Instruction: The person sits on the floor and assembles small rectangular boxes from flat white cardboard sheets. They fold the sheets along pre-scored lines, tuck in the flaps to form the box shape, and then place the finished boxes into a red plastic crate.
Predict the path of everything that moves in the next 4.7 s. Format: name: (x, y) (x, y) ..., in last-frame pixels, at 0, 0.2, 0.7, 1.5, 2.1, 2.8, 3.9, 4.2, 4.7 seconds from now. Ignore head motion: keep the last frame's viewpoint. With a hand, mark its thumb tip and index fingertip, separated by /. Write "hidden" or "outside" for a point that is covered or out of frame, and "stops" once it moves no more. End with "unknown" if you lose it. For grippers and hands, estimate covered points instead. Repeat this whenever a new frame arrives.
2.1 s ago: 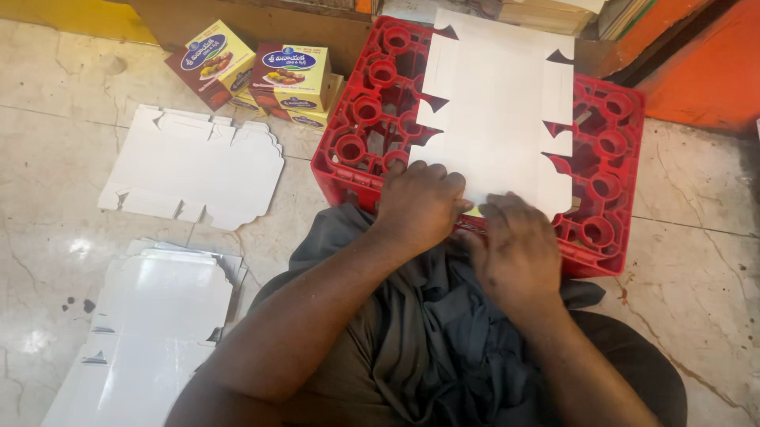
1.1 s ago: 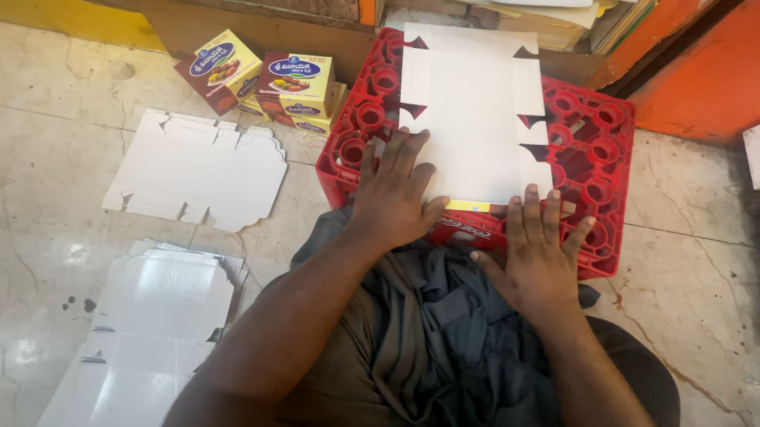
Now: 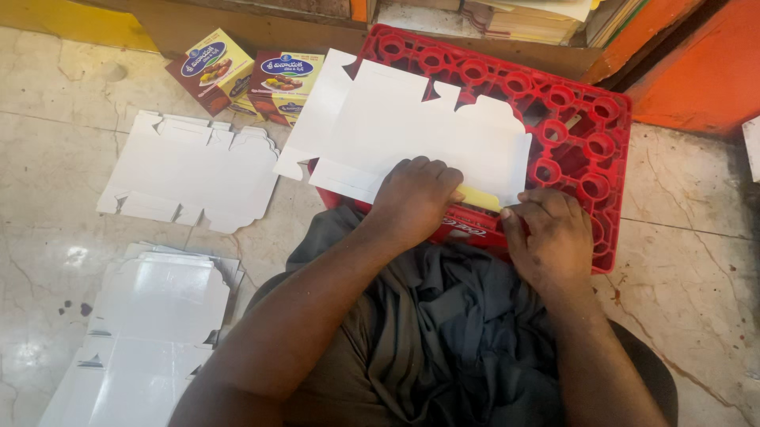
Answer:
die-cut cardboard box blank, white inside with yellow and maroon print: (406, 135) (404, 136) (401, 138) (412, 140) (420, 139) (422, 145) (432, 147) (456, 154) (456, 154)
left hand: (456, 197)/(451, 190) (460, 187)/(448, 180) (456, 182)/(445, 138) (449, 192)/(448, 149) (433, 236)/(437, 181) (438, 187)/(429, 175) (436, 195)/(432, 155) (458, 202)/(454, 165) (431, 247)/(433, 194)
right hand: (506, 214)/(514, 210) (507, 203)/(516, 199) (424, 242)/(465, 180) (441, 248)/(483, 191) (441, 247)/(479, 187) (448, 242)/(480, 193) (446, 248)/(466, 195) (450, 251)/(476, 192) (451, 247)/(468, 193)

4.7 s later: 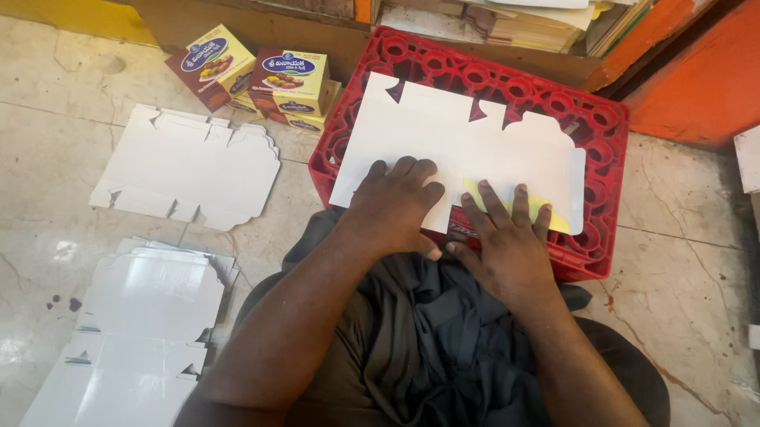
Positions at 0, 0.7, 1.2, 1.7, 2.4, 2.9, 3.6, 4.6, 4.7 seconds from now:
die-cut cardboard box blank, white inside with yellow and maroon print: (458, 157) (460, 155) (464, 153) (468, 151) (514, 158) (519, 162) (524, 164) (529, 170) (529, 170)
left hand: (430, 249)/(434, 196) (426, 182)/(443, 161) (435, 185)/(440, 143) (387, 169)/(372, 118) (441, 195)/(453, 160) (414, 230)/(427, 193) (430, 178)/(427, 168) (464, 210)/(448, 206) (464, 212)/(447, 207)
right hand: (450, 249)/(469, 196) (449, 247)/(472, 196) (428, 250)/(447, 188) (437, 247)/(453, 192) (436, 255)/(474, 193) (438, 245)/(475, 190) (440, 245)/(477, 191) (495, 217)/(499, 208) (496, 218)/(499, 208)

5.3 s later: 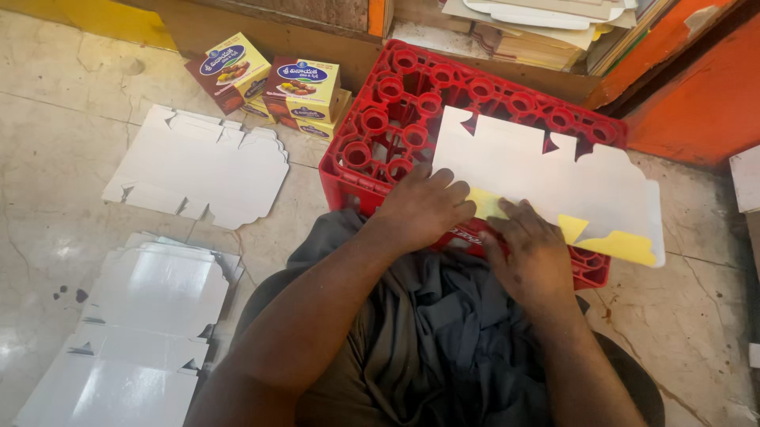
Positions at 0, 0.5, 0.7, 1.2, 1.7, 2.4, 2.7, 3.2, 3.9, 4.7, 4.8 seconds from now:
die-cut cardboard box blank, white inside with yellow and maroon print: (544, 184) (535, 192) (533, 195) (562, 192) (556, 209) (524, 199) (526, 196) (523, 197) (530, 198) stops
left hand: (457, 218)/(456, 214) (443, 188)/(434, 177) (463, 208)/(460, 190) (506, 248)/(515, 209) (490, 302)/(497, 260) (461, 204)/(460, 194) (462, 198)/(465, 180) (436, 188)/(432, 147) (459, 197)/(455, 155) (423, 180)/(417, 142) (445, 186)/(447, 159)
right hand: (485, 235)/(493, 218) (610, 227)/(612, 214) (591, 239)/(592, 226) (527, 253)/(529, 224) (533, 234)/(547, 220) (498, 243)/(507, 219) (457, 249)/(470, 204) (450, 253)/(468, 206) (449, 255)/(473, 207) (452, 257)/(477, 203) (454, 256)/(477, 202)

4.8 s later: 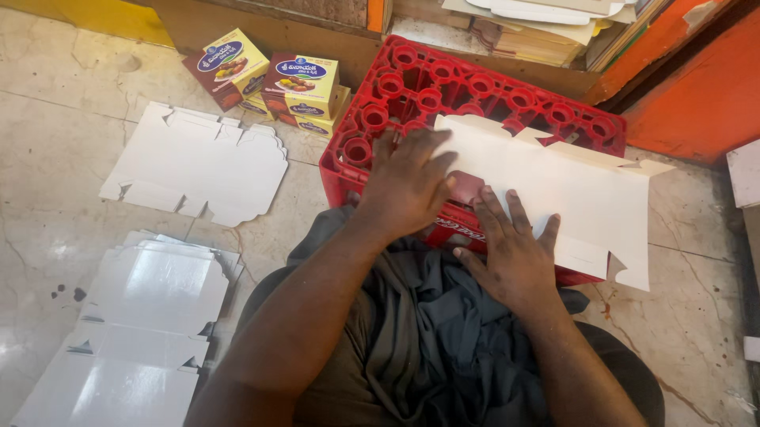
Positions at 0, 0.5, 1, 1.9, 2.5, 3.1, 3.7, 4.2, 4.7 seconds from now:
die-cut cardboard box blank, white inside with yellow and maroon print: (537, 195) (529, 195) (530, 195) (527, 189) (522, 190) (505, 165) stops
left hand: (448, 183)/(450, 155) (470, 218)/(463, 200) (475, 231)/(465, 205) (475, 238)/(478, 203) (486, 260)/(499, 206) (476, 241)/(473, 193) (479, 245)/(471, 197) (478, 245)/(469, 195) (476, 233)/(469, 193)
right hand: (457, 253)/(480, 199) (506, 237)/(512, 222) (500, 218)/(505, 203) (496, 257)/(511, 209) (493, 254)/(510, 206) (532, 250)/(542, 217) (538, 198)/(548, 185) (484, 240)/(503, 195) (518, 249)/(534, 210)

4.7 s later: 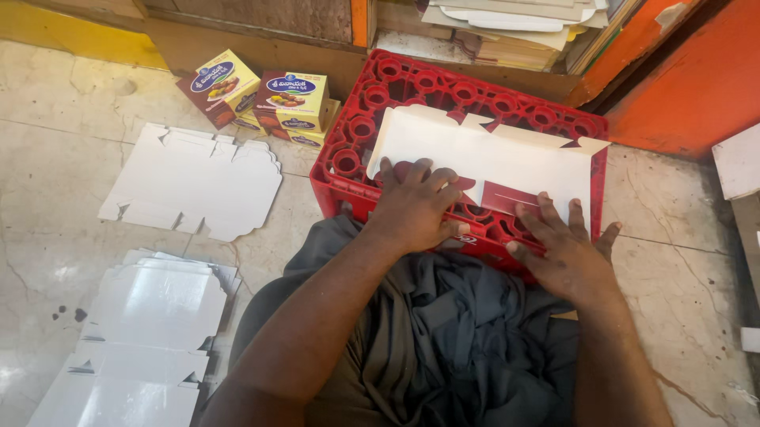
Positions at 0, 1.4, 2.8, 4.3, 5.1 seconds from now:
die-cut cardboard box blank, white inside with yellow and maroon print: (484, 166) (437, 162) (453, 168) (524, 228) (553, 207)
left hand: (464, 235)/(455, 196) (484, 243)/(475, 200) (408, 144)/(352, 129) (522, 287)/(522, 205) (481, 217)/(479, 199)
right hand: (508, 249)/(523, 209) (520, 224)/(530, 213) (471, 248)/(492, 249) (538, 189)/(564, 196) (583, 192)/(611, 161)

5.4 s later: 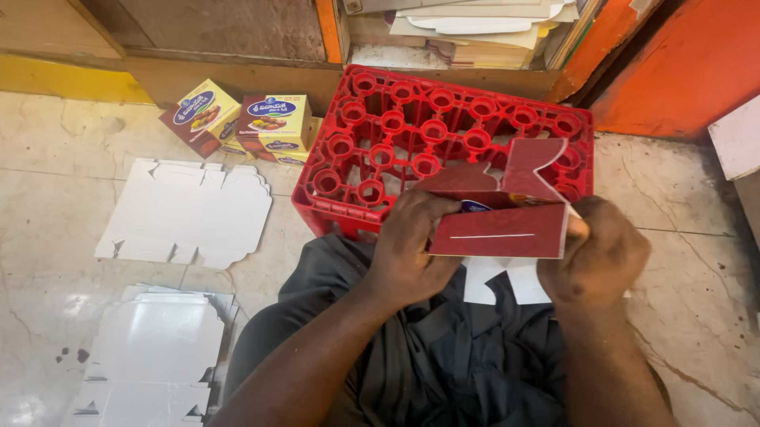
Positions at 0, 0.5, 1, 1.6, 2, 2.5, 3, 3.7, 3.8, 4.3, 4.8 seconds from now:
die-cut cardboard box blank, white inside with yellow and maroon print: (505, 228) (558, 206) (460, 210) (454, 208) (472, 196) (455, 173) (455, 154) (446, 154) (445, 157) (445, 164) (442, 167)
left hand: (467, 242)/(452, 205) (471, 236)/(479, 232) (474, 250)/(483, 236) (494, 253)/(468, 213) (419, 161)/(376, 122) (399, 181)/(384, 163) (465, 210)/(457, 196) (461, 214)/(459, 201) (462, 216)/(461, 201) (464, 240)/(453, 225) (496, 259)/(492, 212)
right hand: (565, 212)/(571, 206) (661, 181)/(630, 167) (483, 231)/(503, 203) (543, 216)/(544, 200) (541, 221)/(556, 184) (545, 233)/(541, 215) (544, 213)/(544, 210) (502, 210)/(509, 201) (498, 212)/(511, 209) (522, 213)/(517, 188) (500, 175)/(514, 146)

